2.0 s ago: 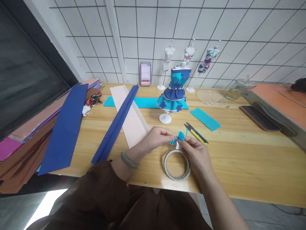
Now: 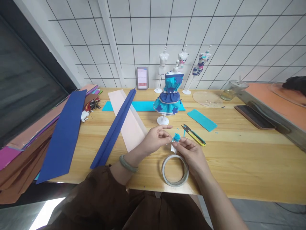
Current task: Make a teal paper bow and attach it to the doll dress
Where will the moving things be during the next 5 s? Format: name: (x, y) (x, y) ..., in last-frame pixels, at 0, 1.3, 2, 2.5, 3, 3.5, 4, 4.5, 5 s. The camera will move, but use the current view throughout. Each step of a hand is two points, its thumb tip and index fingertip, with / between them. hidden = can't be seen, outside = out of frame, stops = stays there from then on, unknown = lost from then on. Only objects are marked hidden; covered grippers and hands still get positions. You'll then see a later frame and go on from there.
left hand: (174, 139)/(173, 128) (175, 142)/(175, 132) (173, 142)/(174, 133) (174, 142)/(174, 133) (173, 141)/(173, 134) (173, 142)/(172, 133) (175, 142)/(172, 139) (173, 143)/(177, 142) (172, 141)/(173, 141)

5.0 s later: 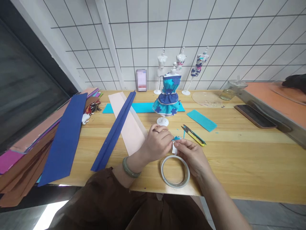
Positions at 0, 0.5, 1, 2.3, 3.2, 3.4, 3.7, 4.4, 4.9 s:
teal pleated paper bow: (176, 139) (177, 139) (176, 140) (170, 139) (169, 143) (170, 144) (170, 144) (172, 151) (173, 155)
white tape roll: (175, 171) (175, 171) (176, 171) (159, 159) (159, 162) (160, 162) (160, 162) (158, 167) (158, 169)
yellow and black thread snips: (195, 135) (195, 135) (195, 135) (195, 135) (195, 135) (194, 135) (191, 132) (188, 157) (182, 158)
left hand: (172, 141)/(173, 141) (172, 141)/(173, 142) (172, 142)/(175, 143) (168, 141)/(168, 144) (171, 145)/(168, 147) (172, 144)/(169, 148) (171, 144)/(169, 147) (172, 152)/(170, 154) (173, 155)/(171, 157)
right hand: (176, 144)/(176, 142) (175, 143)/(176, 143) (175, 144)/(175, 143) (181, 145)/(181, 140) (175, 159)/(177, 164) (192, 142)/(190, 142) (197, 138)/(192, 136) (189, 160)/(192, 169) (184, 159)/(192, 170)

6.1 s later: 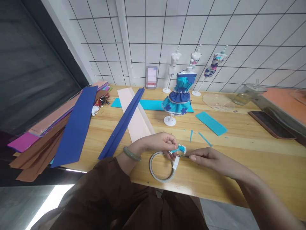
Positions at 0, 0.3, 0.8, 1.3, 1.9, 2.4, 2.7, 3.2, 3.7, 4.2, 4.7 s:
teal pleated paper bow: (179, 149) (179, 146) (179, 141) (178, 134) (179, 134) (181, 134) (181, 134) (182, 134) (183, 134) (185, 136) (182, 138)
white tape roll: (163, 166) (162, 166) (161, 167) (171, 176) (233, 150) stops
yellow and black thread snips: (189, 157) (198, 155) (168, 173) (178, 172) (244, 150) (198, 153) (217, 163) stops
left hand: (182, 150)/(177, 152) (181, 146)/(176, 147) (182, 141)/(177, 144) (179, 133)/(176, 137) (181, 134)/(179, 137) (181, 133)/(179, 138) (182, 135)/(181, 139) (181, 135)/(182, 139) (181, 135)/(182, 139) (180, 140)/(183, 142) (184, 144)/(184, 138)
right hand: (191, 159)/(184, 163) (193, 161)/(190, 160) (172, 178)/(168, 168) (184, 177)/(176, 170) (237, 152)/(238, 149) (193, 151)/(189, 144) (183, 143)/(179, 138) (184, 143)/(179, 139) (187, 141)/(183, 138) (185, 138)/(182, 138) (188, 137)/(185, 138)

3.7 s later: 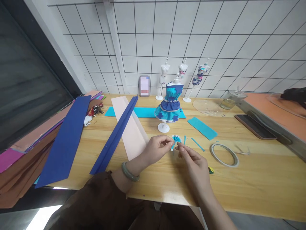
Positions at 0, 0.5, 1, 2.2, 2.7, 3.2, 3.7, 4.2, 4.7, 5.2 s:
teal pleated paper bow: (175, 141) (178, 144) (175, 145) (176, 148) (180, 149) (177, 145) (175, 148) stops
left hand: (174, 143)/(175, 147) (174, 148)/(176, 149) (177, 151)/(177, 146) (174, 151)/(177, 147) (176, 145)/(173, 145) (174, 142)/(171, 142) (178, 150)/(176, 146) (176, 150)/(175, 145) stops
right hand: (180, 148)/(176, 146) (178, 145)/(176, 145) (180, 145)/(178, 145) (177, 150)/(183, 139) (180, 152)/(188, 139) (180, 150)/(182, 141) (181, 149)/(180, 146) (181, 149)/(180, 148) (183, 148)/(179, 146) (182, 149)/(178, 146)

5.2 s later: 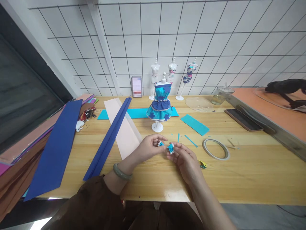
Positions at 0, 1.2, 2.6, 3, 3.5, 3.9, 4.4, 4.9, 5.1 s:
right hand: (174, 147)/(171, 144) (169, 151)/(173, 138) (174, 152)/(178, 142) (170, 151)/(174, 139) (171, 150)/(174, 140) (174, 147)/(174, 143) (175, 147)/(174, 142) (173, 148)/(173, 146) (174, 148)/(174, 145)

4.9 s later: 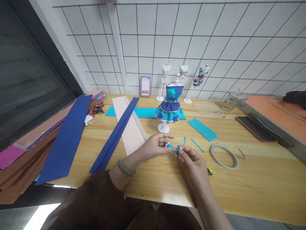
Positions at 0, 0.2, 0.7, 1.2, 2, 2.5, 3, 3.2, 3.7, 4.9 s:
left hand: (174, 151)/(174, 139) (175, 151)/(174, 139) (175, 151)/(174, 137) (174, 150)/(174, 139) (175, 151)/(175, 140) (175, 153)/(175, 140) (175, 144)/(175, 145) (176, 150)/(174, 150) (176, 152)/(173, 148) (176, 150)/(174, 147)

